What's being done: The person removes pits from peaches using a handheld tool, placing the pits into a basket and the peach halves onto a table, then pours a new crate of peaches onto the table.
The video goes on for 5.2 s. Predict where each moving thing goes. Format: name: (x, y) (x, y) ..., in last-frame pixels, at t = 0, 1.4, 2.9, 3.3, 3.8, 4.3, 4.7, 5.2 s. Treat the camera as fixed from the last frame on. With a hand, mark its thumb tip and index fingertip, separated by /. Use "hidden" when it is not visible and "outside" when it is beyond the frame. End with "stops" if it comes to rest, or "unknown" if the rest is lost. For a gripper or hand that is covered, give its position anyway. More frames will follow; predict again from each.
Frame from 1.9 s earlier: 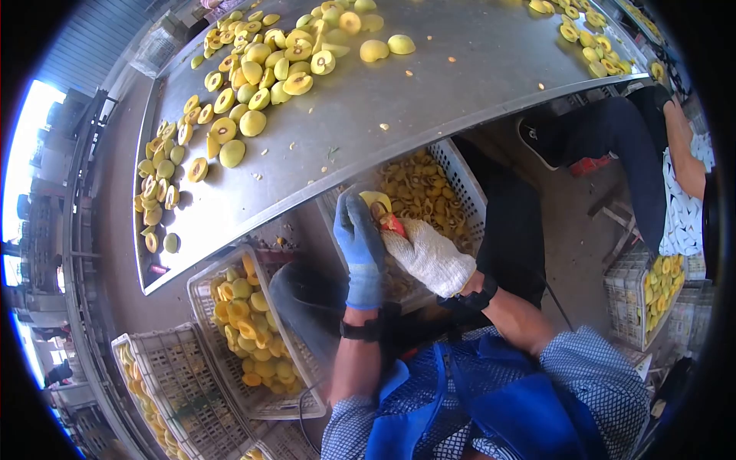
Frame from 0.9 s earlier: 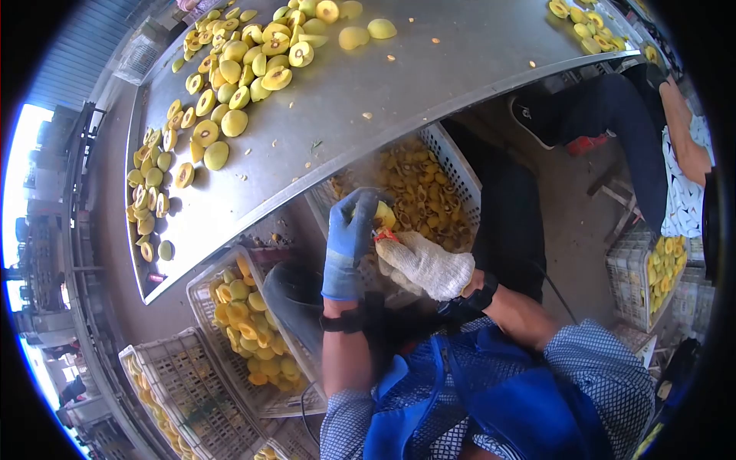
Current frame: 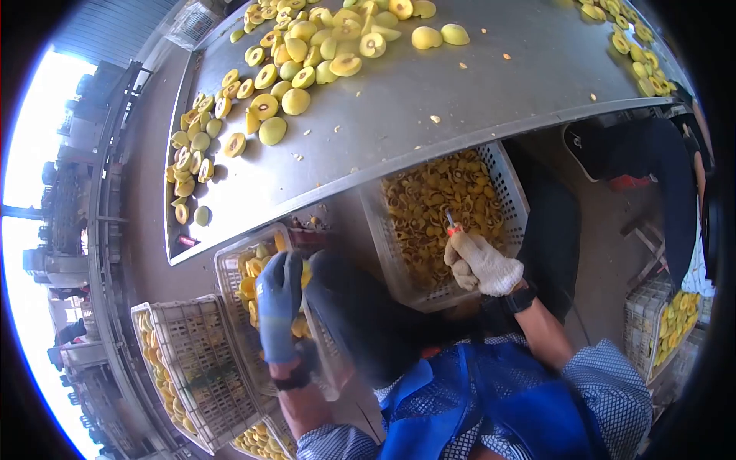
red-handled pitting tool: (453, 228) (420, 227) (449, 211) (452, 206) (416, 219) (426, 230) stops
yellow-green peach half: (273, 130) (399, 208) hidden hidden hidden hidden hidden hidden
yellow peach half: (296, 101) (296, 101) (296, 101) (295, 99) (375, 200) (401, 212) (411, 215) (419, 213)
left hand: (289, 241)/(293, 247) (391, 190)/(397, 185) (263, 188)/(248, 181) (308, 101)/(289, 93) (331, 189)/(359, 165) (389, 205)/(381, 191) (393, 203)/(407, 189) (409, 195)/(419, 186)
right hand: (457, 232)/(455, 262) (416, 243)/(418, 238) (456, 211)/(449, 241) (451, 215)/(451, 235) (416, 234)/(422, 230) (422, 247)/(417, 244) (423, 258)/(420, 236) (424, 259)/(420, 244)

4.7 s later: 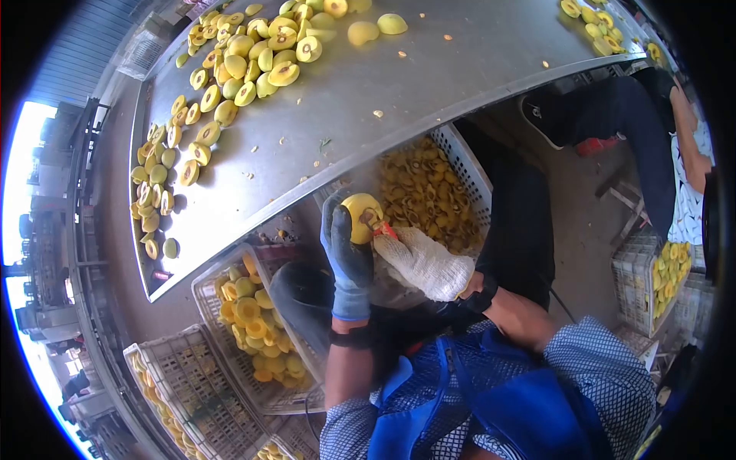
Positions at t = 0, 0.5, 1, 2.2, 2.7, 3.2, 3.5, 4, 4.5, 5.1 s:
red-handled pitting tool: (383, 230) (386, 230) (379, 244) (398, 245) (425, 245) (406, 201) (420, 194) (373, 194) (382, 214) (381, 216)
yellow peach half: (361, 217) (370, 214) (375, 223) (404, 218) (370, 223) hidden hidden hidden hidden hidden
yellow peach half: (283, 74) (283, 74) (283, 74) (283, 74) (283, 74) (283, 74) (293, 81) (348, 182) (367, 192) (383, 192)
left hand: (340, 209)/(354, 192) (355, 198)/(365, 187) (366, 203)/(375, 200) (376, 205)/(407, 195) (310, 209)/(365, 191) (252, 102)/(237, 101) (303, 83)/(283, 75) (315, 174)/(331, 152) (339, 171)/(360, 169) (368, 167)/(391, 175)
right hand: (383, 259)/(377, 237) (384, 260)/(377, 245) (387, 245)/(386, 278) (411, 245)/(400, 275) (437, 237)/(428, 276) (413, 200)/(415, 228) (422, 204)/(417, 216) (375, 216)/(376, 201) (378, 236)/(376, 228) (393, 218)/(385, 252)

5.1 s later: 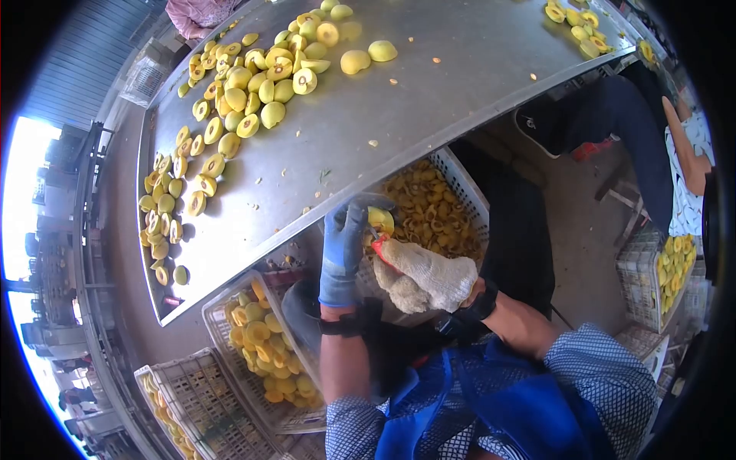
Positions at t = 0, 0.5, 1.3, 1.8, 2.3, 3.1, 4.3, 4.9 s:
red-handled pitting tool: (378, 244) (382, 247) (388, 282) (395, 298) (402, 244) (412, 200) (392, 242) (404, 269)
yellow peach half: (378, 222) (381, 226) (391, 260) (392, 276) hidden hidden hidden hidden
yellow peach half: (305, 80) (305, 80) (305, 80) (305, 80) (305, 80) (322, 134) (396, 219) (401, 236)
left hand: (363, 199)/(386, 204) (362, 203)/(385, 204) (352, 231)/(398, 237) (343, 244)/(400, 263) (244, 253)/(234, 251) (325, 128)/(315, 113) (405, 201)/(406, 203) (351, 211)/(409, 217)
right hand: (389, 245)/(384, 277) (388, 261)/(384, 287) (395, 284)/(390, 310) (402, 294)/(394, 318) (411, 242)/(413, 272) (413, 217)/(410, 224) (423, 244)/(397, 241) (414, 265)/(401, 286)

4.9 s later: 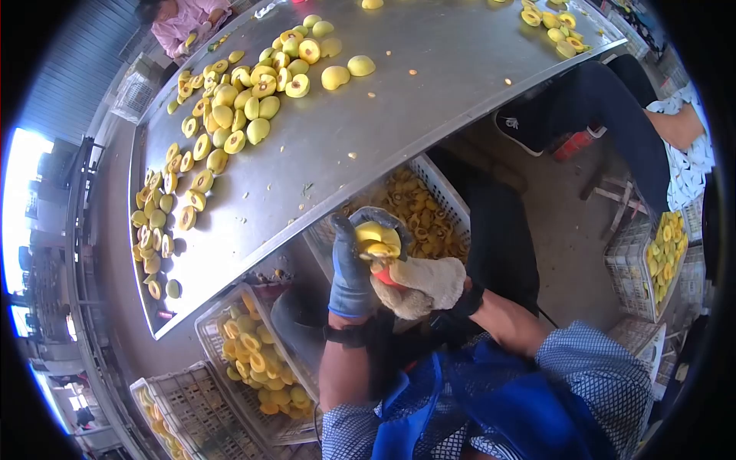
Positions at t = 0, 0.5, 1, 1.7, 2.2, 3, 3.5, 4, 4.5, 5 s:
red-handled pitting tool: (383, 273) (370, 250) (363, 224) (342, 247) (360, 254) (380, 246) (319, 242) (335, 242) (346, 241) (350, 250)
yellow peach half: (235, 141) (235, 141) (244, 161) (332, 228) (353, 227) hidden hidden hidden hidden hidden
yellow peach half: (197, 199) (197, 199) (197, 199) (197, 199) (197, 199) (205, 198) (264, 231) (321, 229) (336, 227) (347, 237)
left hand: (329, 219)/(385, 223) (215, 190)/(211, 194) (247, 158)/(239, 149) (304, 211)/(327, 210) (317, 207)/(356, 207) (206, 197)/(196, 195) (259, 228)/(243, 207) (301, 229)/(307, 210) (314, 218)/(328, 212) (341, 222)/(342, 227)
right hand: (392, 268)/(382, 289) (375, 251)/(386, 274) (365, 236)/(367, 250) (337, 270)/(342, 263) (373, 255)/(361, 271) (379, 251)/(390, 266) (316, 260)/(320, 250) (334, 259)/(346, 252) (340, 254)/(348, 252) (348, 267)/(349, 268)

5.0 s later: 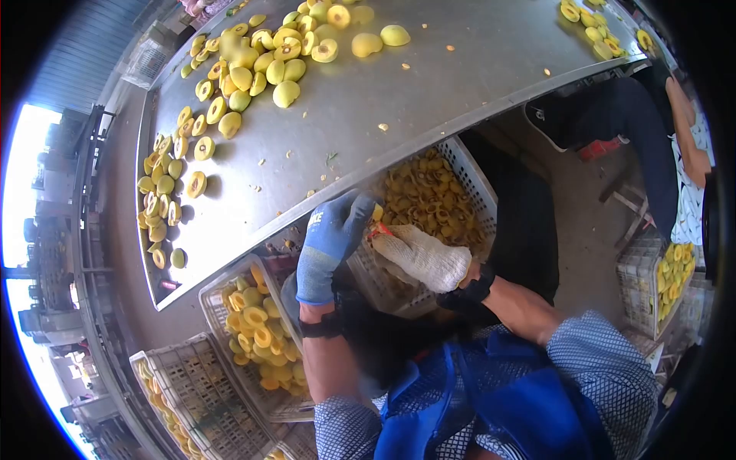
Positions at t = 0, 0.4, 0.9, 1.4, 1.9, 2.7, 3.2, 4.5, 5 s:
red-handled pitting tool: (378, 230) (376, 244) (382, 233) (384, 236) (380, 259) (426, 242) (415, 235) (362, 239) (362, 260)
yellow peach half: (373, 214) (370, 223) (375, 216) (381, 217) (381, 232) (271, 385) hidden hidden hidden
yellow peach half: (195, 184) (195, 184) (195, 184) (195, 184) (195, 184) (195, 184) (195, 183) (341, 221) (361, 234)
left hand: (371, 198)/(368, 203) (369, 206)/(381, 208) (367, 197)/(377, 199) (371, 196)/(385, 204) (346, 208)/(379, 216) (269, 370)/(262, 372) (196, 184)/(184, 188) (314, 224)/(327, 204) (349, 213)/(364, 210)
right hand: (376, 249)/(374, 249) (384, 250)/(378, 270) (384, 243)/(380, 270) (389, 244)/(387, 272) (385, 267)/(387, 293) (429, 234)/(429, 258) (412, 241)/(421, 248) (354, 254)/(361, 248) (368, 267)/(363, 289)

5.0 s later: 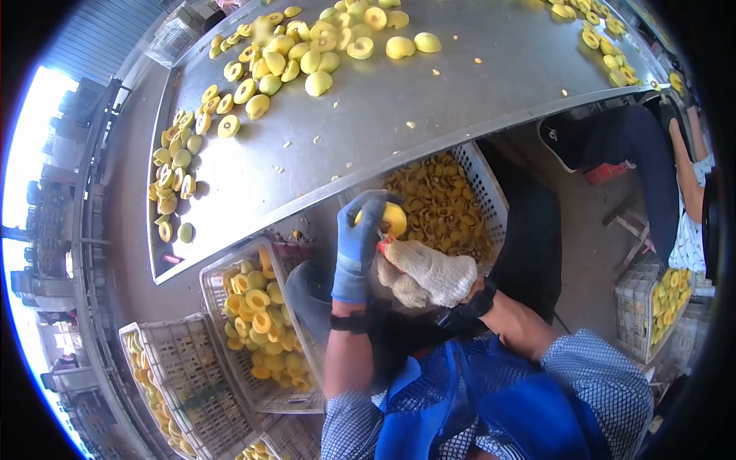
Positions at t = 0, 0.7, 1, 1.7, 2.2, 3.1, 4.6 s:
red-handled pitting tool: (385, 242) (404, 238) (395, 239) (334, 244) (365, 259) (394, 264) hidden
yellow peach half: (187, 186) (187, 186) (188, 185) (300, 234) (349, 237) (384, 236) hidden
left hand: (377, 196)/(390, 196) (172, 256)/(178, 259) (184, 184)/(175, 186) (272, 225)/(282, 210) (336, 216)/(355, 218) (330, 219)/(378, 210) (167, 171)/(158, 174)
right hand: (392, 249)/(382, 271) (404, 238)/(414, 261) (392, 243)/(402, 254) (331, 262)/(338, 250) (358, 278)/(359, 273) (410, 295)/(390, 273) (423, 254)/(415, 241)

